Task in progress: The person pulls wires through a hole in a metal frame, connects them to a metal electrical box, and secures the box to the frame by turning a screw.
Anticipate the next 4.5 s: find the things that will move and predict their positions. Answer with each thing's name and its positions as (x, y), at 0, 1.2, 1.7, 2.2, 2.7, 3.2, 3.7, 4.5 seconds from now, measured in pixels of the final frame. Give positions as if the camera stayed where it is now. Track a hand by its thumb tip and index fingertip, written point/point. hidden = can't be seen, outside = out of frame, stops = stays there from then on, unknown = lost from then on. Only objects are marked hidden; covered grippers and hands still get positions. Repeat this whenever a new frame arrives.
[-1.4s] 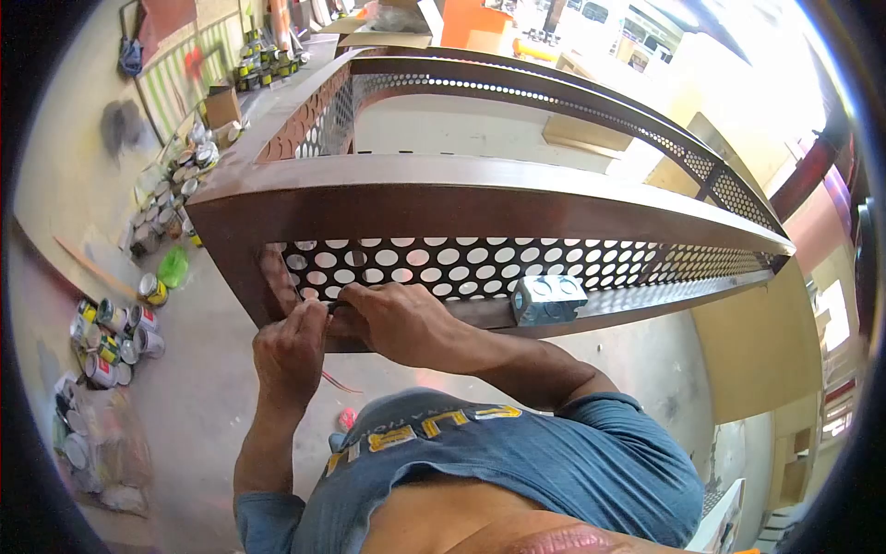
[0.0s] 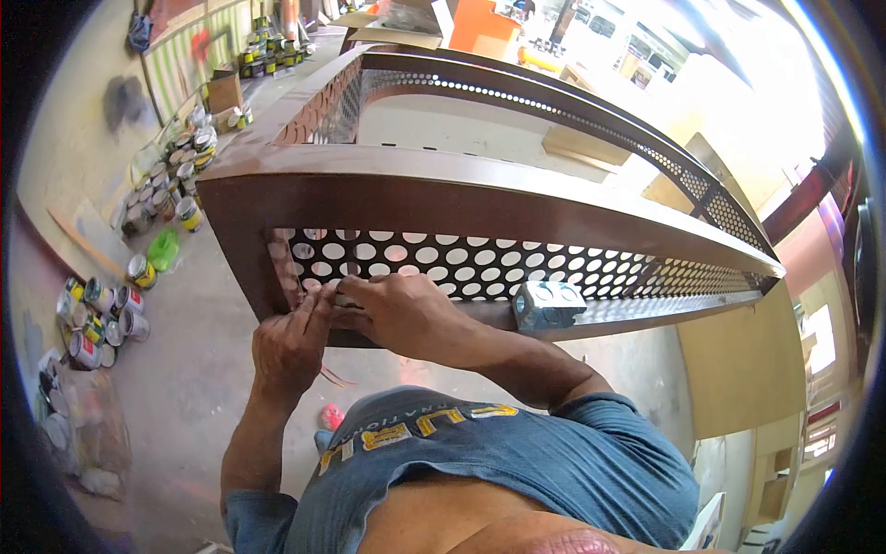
left hand: (319, 318)/(323, 288) (337, 313)/(326, 300) (346, 310)/(329, 303) (343, 315)/(328, 304) (332, 315)/(316, 299) (343, 308)/(331, 290) (321, 310)/(325, 292) (257, 341)/(237, 331)
right hand: (346, 313)/(364, 298) (365, 329)/(358, 299) (366, 325)/(366, 303) (365, 327)/(369, 315) (365, 323)/(366, 296) (369, 325)/(364, 287) (362, 321)/(366, 292) (392, 339)/(389, 307)

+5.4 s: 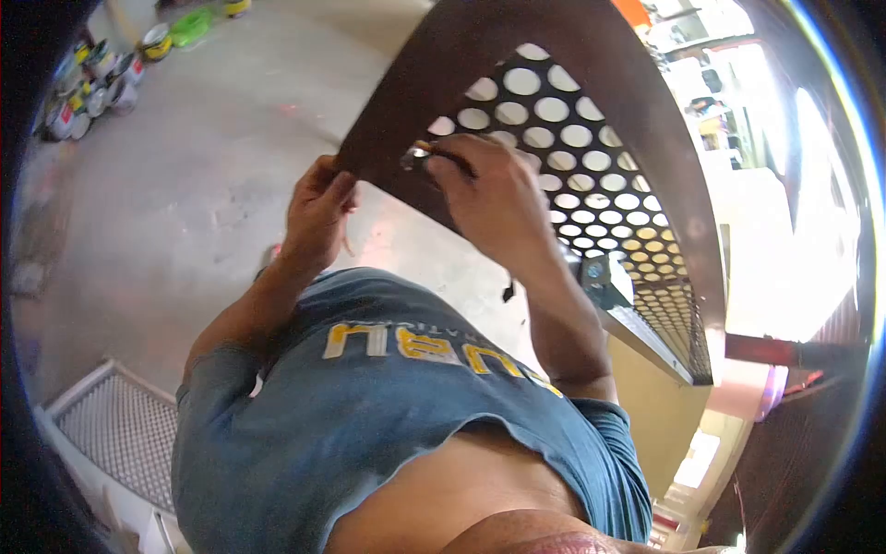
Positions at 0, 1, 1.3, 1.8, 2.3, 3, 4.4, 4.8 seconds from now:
red and yellow wire bundle with black tape: (450, 158) (418, 159) (443, 170) (445, 175) (441, 177) (448, 182) (447, 167) (471, 177)
left hand: (350, 173)/(352, 167) (352, 174)/(356, 171) (372, 191)/(366, 181) (419, 217)/(419, 172) (417, 197)/(416, 159) (421, 178)/(410, 171) (427, 172)/(423, 158) (428, 185)/(433, 169)
right hand: (435, 162)/(438, 156) (437, 153)/(439, 162) (449, 151)/(436, 152) (440, 147)/(434, 154) (447, 151)/(438, 156) (443, 153)/(431, 157) (454, 176)/(444, 162) (462, 189)/(455, 158)

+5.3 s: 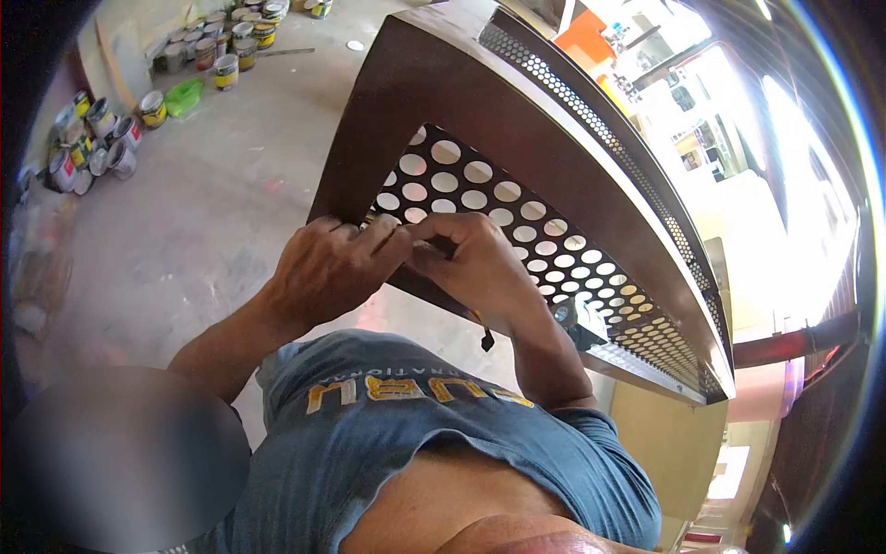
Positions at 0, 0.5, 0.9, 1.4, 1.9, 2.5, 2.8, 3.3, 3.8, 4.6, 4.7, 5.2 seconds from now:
red and yellow wire bundle with black tape: (429, 245) (426, 249) (421, 248) (414, 246) (419, 252) (423, 254) (418, 249) (408, 245) (412, 245) (412, 239) (413, 239) (383, 226)
left hand: (384, 251)/(387, 237) (371, 250)/(390, 228) (377, 248)/(390, 237) (376, 248)/(393, 232) (396, 254)/(402, 238) (408, 251)/(402, 236) (389, 247)/(394, 233) (381, 252)/(392, 232) (377, 245)/(386, 229) (369, 245)/(388, 215) (369, 250)/(389, 218) (305, 238)/(311, 217)
right hand: (416, 257)/(408, 241) (417, 258)/(410, 243) (423, 255)/(428, 238) (409, 255)/(410, 238) (421, 265)/(412, 240) (423, 268)/(412, 245) (418, 262)/(413, 235) (410, 254)/(405, 244) (411, 259)/(415, 243) (410, 244)/(405, 230) (408, 243)/(404, 231) (392, 232)/(395, 230)

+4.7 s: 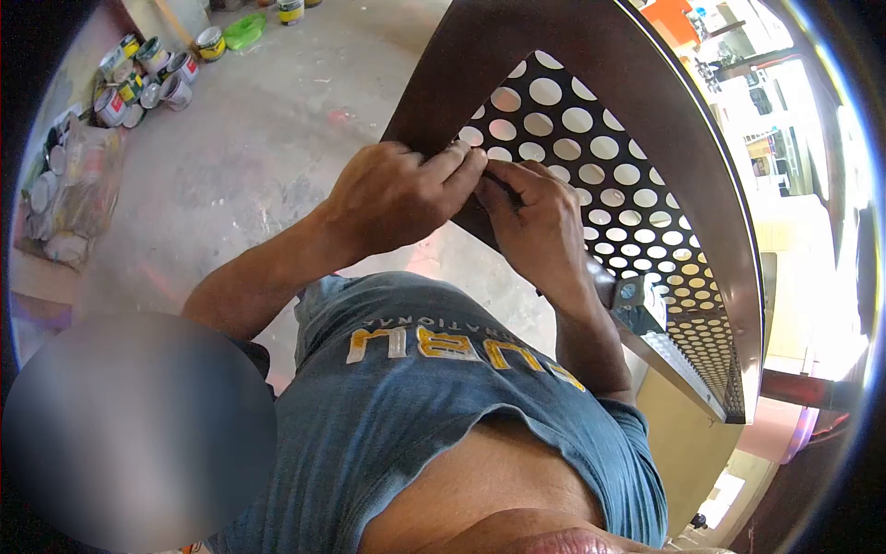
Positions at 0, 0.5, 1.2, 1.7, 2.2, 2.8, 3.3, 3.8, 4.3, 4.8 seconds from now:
red and yellow wire bundle with black tape: (494, 181) (461, 162) (451, 158) (449, 158) (446, 156) (450, 154) (460, 163) (457, 151) (452, 163) (450, 163)
left hand: (444, 187)/(471, 155) (372, 165)/(381, 144) (375, 173)/(381, 155) (374, 170)/(381, 153) (379, 173)/(383, 157) (385, 176)/(387, 180) (387, 175)/(393, 174) (392, 172)/(401, 176) (388, 174)/(398, 170) (391, 174)/(398, 179)
right hand: (490, 185)/(486, 171) (473, 170)/(475, 168) (451, 169)/(462, 163) (455, 167)/(455, 155) (450, 165)/(458, 155) (452, 165)/(467, 152) (454, 167)/(463, 160) (450, 157)/(461, 166) (457, 168)/(467, 148) (448, 161)/(465, 166)

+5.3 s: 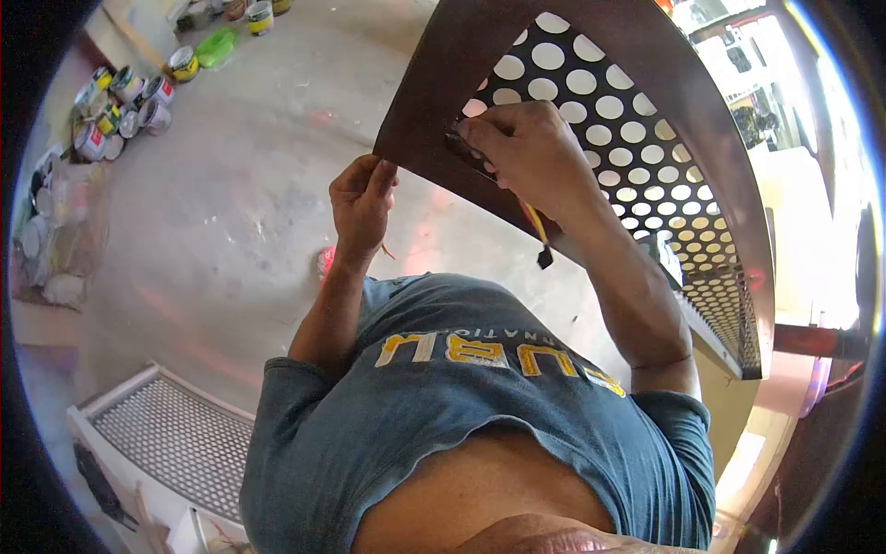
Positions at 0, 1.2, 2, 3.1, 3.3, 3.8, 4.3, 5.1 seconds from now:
red and yellow wire bundle with black tape: (468, 145) (474, 146) (454, 147) (428, 141) (430, 133) (423, 132) (436, 136) (459, 143)
left hand: (389, 161)/(395, 164) (385, 166)/(391, 169) (383, 168)/(390, 170) (382, 158)/(385, 154) (380, 161)/(379, 160) (376, 162)/(381, 170) (392, 197)/(397, 189) (397, 157)/(404, 149)
right hand: (472, 125)/(472, 135) (468, 138)/(469, 124) (481, 157)/(478, 134) (451, 148)/(453, 148) (462, 154)/(465, 135) (461, 153)/(465, 154) (485, 180)/(480, 148) (479, 150)/(475, 132)

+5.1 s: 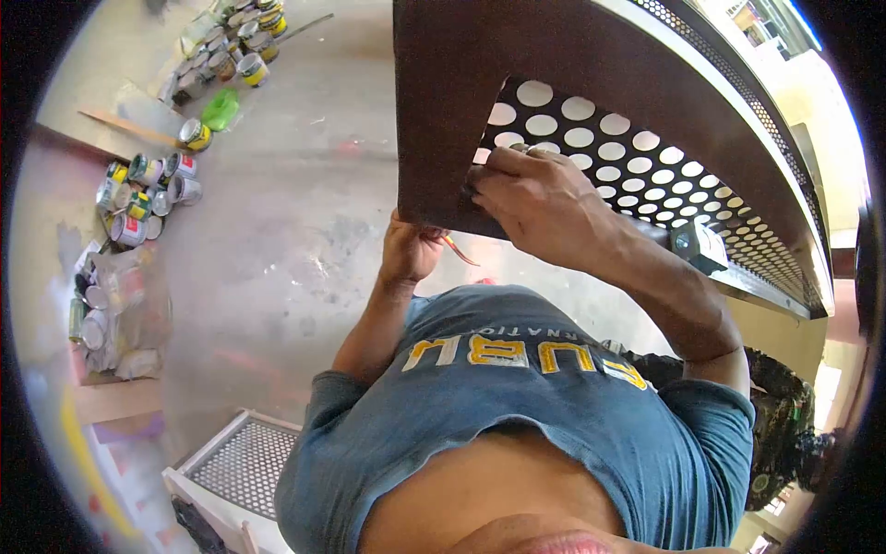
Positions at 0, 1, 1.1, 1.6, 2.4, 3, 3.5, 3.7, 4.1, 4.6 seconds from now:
red and yellow wire bundle with black tape: (471, 188) (471, 186) (471, 186) (475, 187) (466, 177) (560, 413) (632, 416) (624, 430) (621, 477) (596, 494)
left hand: (421, 210)/(425, 199) (388, 208)/(422, 185) (384, 208)/(420, 184) (390, 206)/(415, 226) (388, 210)/(414, 219) (475, 425)/(460, 428) (616, 417)/(633, 402) (606, 429)/(620, 415) (594, 484)/(617, 466) (573, 499)/(586, 481)
right hand: (488, 201)/(480, 183) (487, 205)/(481, 184) (484, 207)/(477, 186) (485, 203)/(477, 181) (473, 196)/(478, 189) (583, 421)/(583, 403) (646, 418)/(650, 408) (644, 431)/(647, 420) (644, 465)/(647, 457) (621, 490)/(622, 476)

